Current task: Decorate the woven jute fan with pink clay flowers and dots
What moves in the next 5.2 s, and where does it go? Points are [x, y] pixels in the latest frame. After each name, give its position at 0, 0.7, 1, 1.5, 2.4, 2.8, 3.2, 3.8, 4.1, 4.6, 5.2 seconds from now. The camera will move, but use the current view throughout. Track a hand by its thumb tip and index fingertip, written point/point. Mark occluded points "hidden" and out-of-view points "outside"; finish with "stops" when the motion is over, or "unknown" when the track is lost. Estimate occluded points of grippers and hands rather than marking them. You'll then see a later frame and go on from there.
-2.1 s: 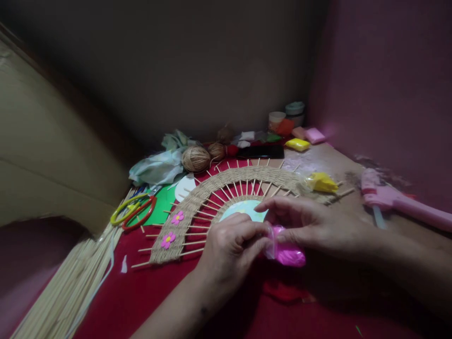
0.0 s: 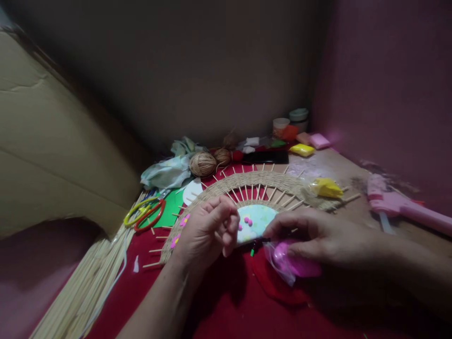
woven jute fan: [252, 197] [252, 197] [252, 197] [252, 197] [246, 200] [244, 201] stops
plastic bag of bright pink clay: [294, 261] [302, 256] [305, 254] [311, 249] stops
small pink clay ball: hidden hidden hidden hidden [211, 201] [204, 202] hidden hidden hidden [195, 211] [200, 211]
left hand: [232, 202]/[235, 214] [243, 208]/[243, 206] [245, 208]/[247, 213] [254, 218]/[254, 200] unknown

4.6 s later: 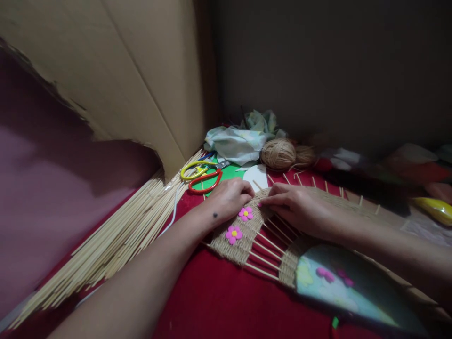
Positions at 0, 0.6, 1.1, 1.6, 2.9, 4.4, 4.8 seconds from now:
left hand: [248, 197]/[256, 201] [249, 197]/[256, 201] [249, 197]/[255, 200] [248, 196]/[255, 199] [249, 195]/[256, 198] [254, 188]/[252, 192] [252, 188]/[250, 191]
right hand: [268, 204]/[256, 209] [267, 208]/[261, 214] [271, 202]/[260, 206] [309, 235]/[305, 245] [266, 199]/[265, 203] [270, 197]/[274, 195] [267, 201]/[262, 204]

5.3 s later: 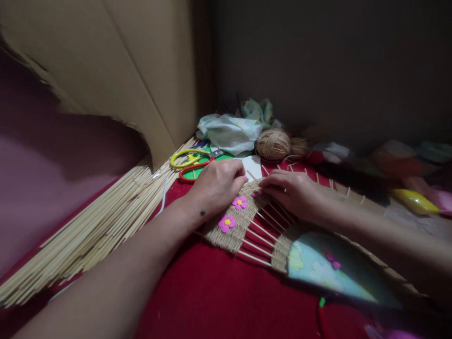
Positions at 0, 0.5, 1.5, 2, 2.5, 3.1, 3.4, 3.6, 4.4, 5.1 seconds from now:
left hand: [244, 177]/[243, 180] [245, 177]/[242, 181] [244, 178]/[243, 181] [263, 184]/[262, 188] [264, 177]/[261, 189] [248, 172]/[243, 186] [247, 173]/[242, 187] [247, 173]/[242, 187] [247, 174]/[242, 186] [246, 189]/[260, 189]
right hand: [265, 189]/[257, 190] [265, 194]/[256, 200] [268, 200]/[253, 200] [278, 195]/[266, 186] [267, 180]/[265, 185] [256, 186]/[250, 189] [259, 187]/[247, 191] [259, 187]/[250, 190] [259, 186]/[253, 192] [262, 183]/[250, 187]

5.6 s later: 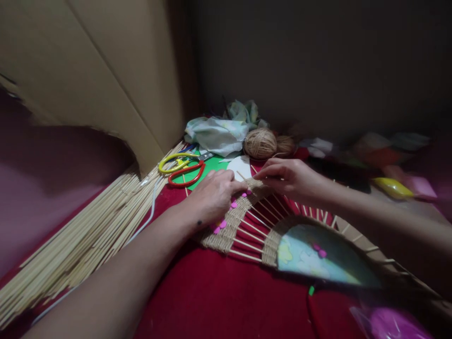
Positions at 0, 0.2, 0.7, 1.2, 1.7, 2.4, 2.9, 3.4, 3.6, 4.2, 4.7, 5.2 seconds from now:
small pink clay ball: [316, 248] [316, 248] [306, 233] [295, 217] [282, 199] hidden hidden [243, 189] hidden hidden hidden hidden
small pink clay ball: [322, 253] [322, 253] [324, 252] [309, 232] [291, 207] hidden hidden hidden hidden hidden hidden [243, 191]
left hand: [239, 191]/[251, 192] [238, 187]/[248, 189] [234, 180]/[239, 182] [232, 179]/[238, 180] [285, 215]/[272, 208] [251, 175]/[250, 177] [233, 169]/[235, 171] [234, 170]/[236, 172] [233, 170]/[236, 171] [235, 180]/[239, 182] [240, 189]/[246, 192] [239, 189]/[242, 190]
right hand: [262, 180]/[254, 183] [277, 180]/[268, 184] [327, 237]/[336, 253] [318, 234]/[321, 245] [279, 193]/[275, 188] [267, 183]/[268, 179] [243, 189]/[237, 190] [250, 185]/[237, 187] [257, 186]/[240, 191] [258, 184]/[241, 187] [275, 203]/[260, 209] [260, 192]/[246, 194]

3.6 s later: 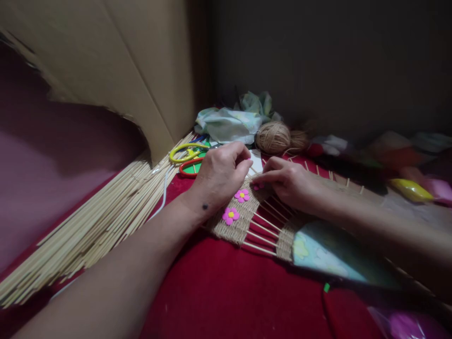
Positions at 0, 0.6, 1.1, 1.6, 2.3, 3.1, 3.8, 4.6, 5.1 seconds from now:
woven jute fan: [321, 210] [321, 210] [321, 210] [321, 210] [321, 210] [321, 210] [323, 212] [368, 217] [379, 225]
small pink clay ball: hidden hidden hidden [260, 182] hidden hidden [269, 172] stops
left hand: [248, 161]/[250, 163] [248, 172]/[252, 174] [253, 182]/[258, 185] [250, 181]/[254, 183] [250, 182]/[254, 185] [241, 171]/[245, 172] [230, 173]/[233, 174] [236, 140]/[273, 160] [230, 131]/[280, 166]
right hand: [270, 180]/[252, 184] [272, 178]/[253, 180] [289, 197]/[274, 202] [274, 186]/[259, 187] [268, 190]/[254, 195] [269, 189]/[253, 191] [256, 245]/[250, 228] [272, 252]/[262, 227] [300, 195]/[275, 172]

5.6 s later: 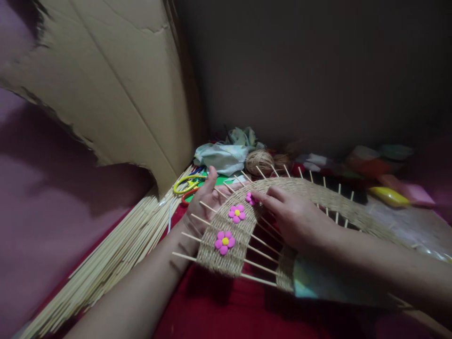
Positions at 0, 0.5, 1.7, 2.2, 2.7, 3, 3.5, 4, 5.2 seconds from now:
left hand: [218, 169]/[254, 188] [216, 169]/[252, 187] [221, 171]/[257, 179] [224, 171]/[257, 178] [215, 168]/[255, 175] [214, 167]/[255, 175] [221, 168]/[255, 178] [228, 177]/[250, 182] [228, 175]/[252, 183]
right hand: [273, 214]/[249, 196] [281, 211]/[254, 196] [269, 222]/[251, 205] [276, 214]/[249, 200] [276, 212]/[249, 199] [271, 212]/[249, 198] [284, 211]/[253, 194] [274, 215]/[250, 199] [279, 225]/[250, 203]

